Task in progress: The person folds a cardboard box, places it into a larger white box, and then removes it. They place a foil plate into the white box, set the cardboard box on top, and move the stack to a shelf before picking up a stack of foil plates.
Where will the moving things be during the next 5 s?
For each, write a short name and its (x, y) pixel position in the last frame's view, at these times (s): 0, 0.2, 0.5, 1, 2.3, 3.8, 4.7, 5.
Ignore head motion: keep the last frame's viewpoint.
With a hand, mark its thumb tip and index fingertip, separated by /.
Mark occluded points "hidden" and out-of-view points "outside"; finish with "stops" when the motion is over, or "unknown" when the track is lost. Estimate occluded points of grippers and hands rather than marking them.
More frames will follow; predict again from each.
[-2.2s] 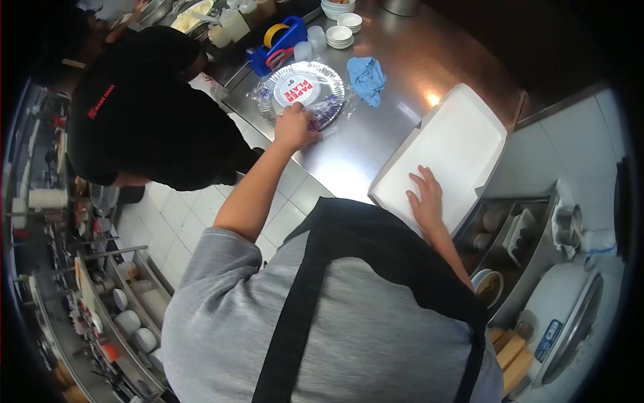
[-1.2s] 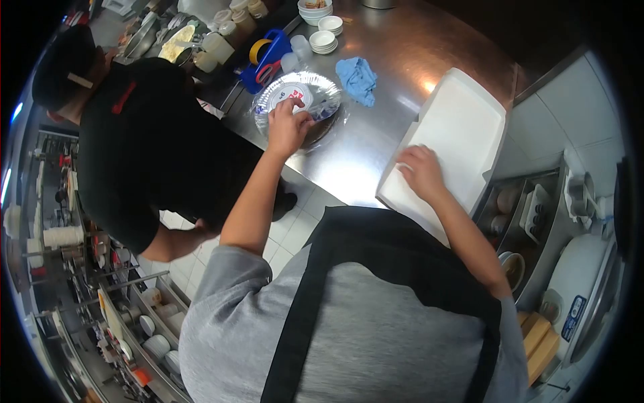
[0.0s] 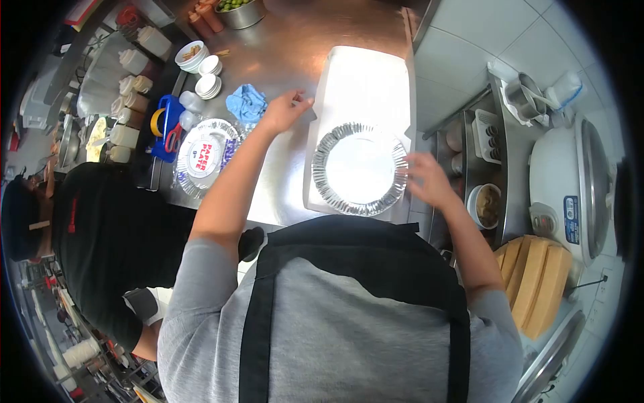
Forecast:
brown Mann Hann box with white interior: (363, 131) (362, 130) (367, 125) (362, 140) (349, 179) (352, 143) (368, 135) (371, 135)
left hand: (310, 103)/(300, 93) (328, 92)/(316, 90) (324, 97)/(323, 90) (316, 115)/(313, 114) (312, 211)/(308, 169) (317, 180)/(309, 137) (333, 174)/(335, 145) (350, 177)/(360, 146)
right hand: (408, 181)/(403, 167) (408, 113)/(413, 113) (411, 115)/(412, 107) (406, 136)/(404, 127) (382, 222)/(396, 182) (387, 183)/(393, 153) (403, 187)/(414, 168) (400, 181)/(403, 175)

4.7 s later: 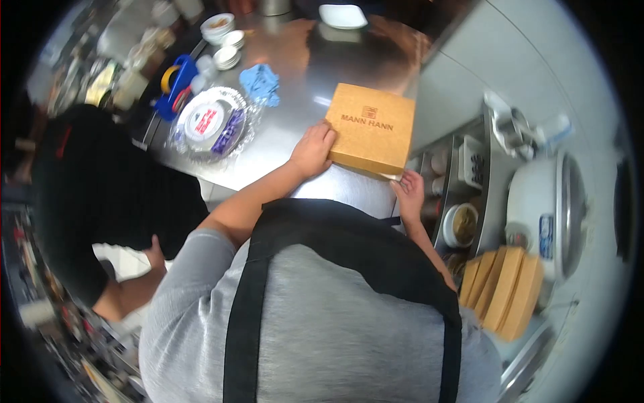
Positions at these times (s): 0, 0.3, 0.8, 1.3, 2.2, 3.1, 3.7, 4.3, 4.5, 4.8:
brown Mann Hann box with white interior: (369, 129) (371, 130) (371, 129) (370, 128) (363, 151) (486, 246) (534, 311) (540, 315) (541, 308) (560, 306)
brown Mann Hann box: (523, 297) (523, 297) (523, 297) (523, 297) (523, 297) (523, 297) (523, 297) (523, 311) (520, 306) (537, 305)
left hand: (330, 159)/(339, 131) (346, 164)/(362, 136) (346, 168)/(361, 145) (343, 170)/(354, 145) (342, 109)/(332, 111) (441, 204)/(444, 174) (549, 261)/(542, 252) (553, 263)/(545, 265) (554, 267)/(546, 273) (578, 269)/(570, 277)
right hand: (392, 184)/(405, 168) (389, 179)/(394, 174) (387, 174)/(397, 172) (402, 166)/(410, 155) (396, 131)/(389, 128) (454, 307)/(490, 299) (503, 337)/(523, 345) (513, 351)/(530, 358) (508, 338)/(521, 346) (525, 334)/(533, 349)

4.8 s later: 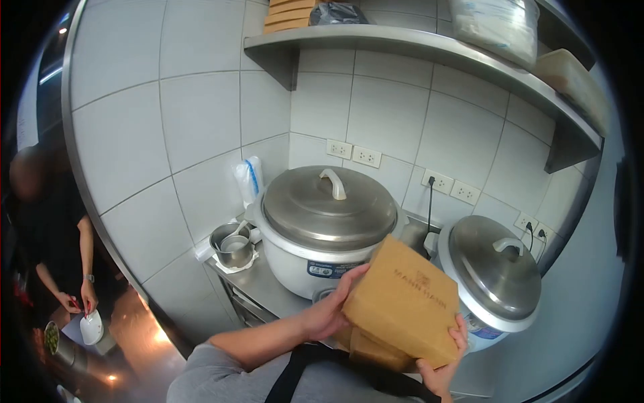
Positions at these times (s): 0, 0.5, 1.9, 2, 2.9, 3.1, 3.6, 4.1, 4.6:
brown Mann Hann box with white interior: (404, 299) (381, 227) (212, 218) (213, 213) (215, 27) (195, 26) (279, 19) hidden hidden
brown Mann Hann box: (387, 341) hidden hidden hidden (276, 65) (303, 26) (338, 21) hidden hidden
brown Mann Hann box: (376, 361) (376, 361) (376, 361) (376, 361) (376, 361) (376, 361) (376, 361) (376, 361) (392, 322)
brown Mann Hann box: (366, 360) (366, 360) (366, 360) (366, 360) (366, 360) (366, 360) (366, 360) (366, 360) (357, 310)
brown Mann Hann box: (367, 351) (367, 351) (367, 351) (367, 351) (367, 351) (367, 351) (367, 351) (367, 351) (354, 324)
dark plastic bag bundle: (338, 15) (338, 15) (352, 15) (363, 14) (404, 14) stops
left hand: (354, 280)/(373, 269) (300, 275)/(318, 226) (166, 239)/(180, 231) (167, 231)/(181, 224) (228, 33)/(246, 33) (238, 14)/(255, 15) (147, 79)/(150, 63) (205, 169)/(241, 130) (346, 304)/(350, 314)
right hand: (418, 362)/(453, 328) (392, 344)/(439, 291) (367, 4)/(366, 1) (381, 3)/(381, 0) (304, 50)/(254, 40) (324, 17)/(287, 1) (346, 23)/(340, 12) (364, 51)/(349, 36) (441, 351)/(438, 347)

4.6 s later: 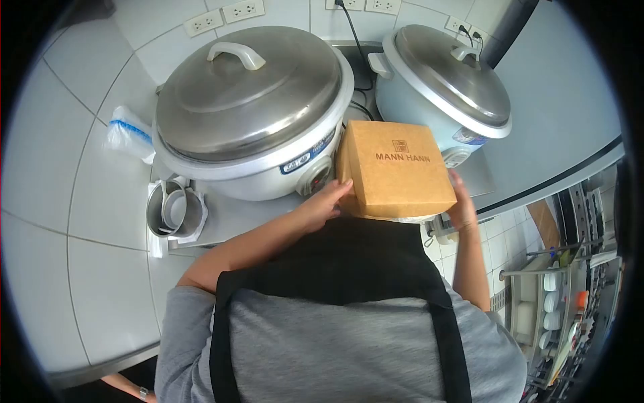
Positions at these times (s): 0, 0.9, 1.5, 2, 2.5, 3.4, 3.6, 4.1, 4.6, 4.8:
brown Mann Hann box: (401, 167) (442, 129) (448, 171) (245, 5) (171, 36) (153, 23) hidden hidden hidden hidden
brown Mann Hann box: (348, 171) (437, 203) (364, 143) (279, 90) (203, 89) (181, 62) outside hidden hidden hidden
brown Mann Hann box: (342, 181) (430, 219) (378, 179) (281, 119) (188, 121) (213, 93) (181, 70) (108, 148) (88, 132) hidden
left hand: (349, 179)/(349, 182) (386, 137)/(383, 119) (375, 193)/(394, 180) (122, 73)/(177, 62) (101, 86)/(140, 83) (154, 83)/(128, 90) (137, 107)/(118, 99) (85, 214)/(73, 195) (60, 202)/(57, 185) (23, 159)/(27, 140)
right hand: (462, 176)/(448, 170) (516, 184)/(489, 157) (520, 247)/(502, 188) (410, 12)/outside (234, 94)/(170, 25) (229, 32)/outside unknown

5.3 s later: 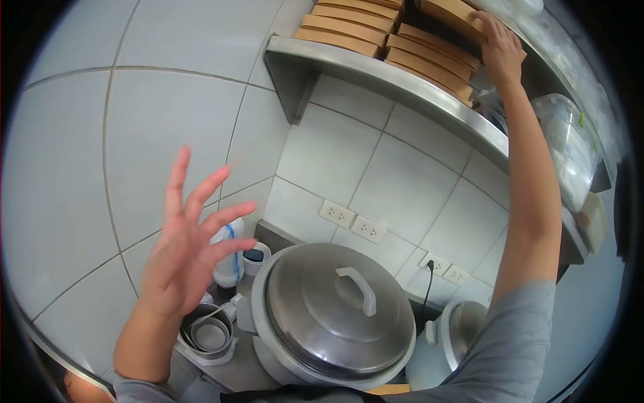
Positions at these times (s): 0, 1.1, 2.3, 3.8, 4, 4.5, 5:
brown Mann Hann box: (458, 17) hidden (444, 31) stops
brown Mann Hann box: (390, 389) (390, 389) (575, 93) (452, 24) hidden hidden hidden
left hand: (183, 226)/(187, 152) outside outside/(133, 294) (97, 240)/(67, 241) (99, 234)/(70, 226) (147, 371)/(75, 339) outside
right hand: (482, 34)/(473, 9) outside unknown

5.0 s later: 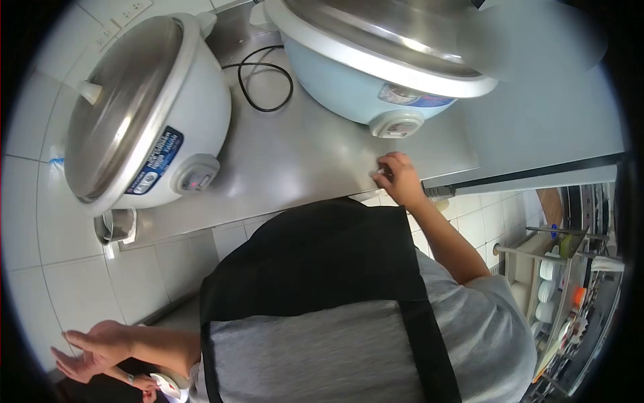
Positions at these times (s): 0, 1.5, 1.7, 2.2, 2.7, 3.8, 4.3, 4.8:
left hand: (63, 325)/(56, 341) outside outside (377, 402)/outside outside/(306, 398) (235, 336)/(212, 345) (229, 334)/(212, 343) (228, 335)/(211, 344)
right hand: (384, 171)/(383, 161) (217, 278)/(217, 280) (195, 284)/(197, 287) (216, 324)/(219, 323) (224, 378)/(226, 376) unknown

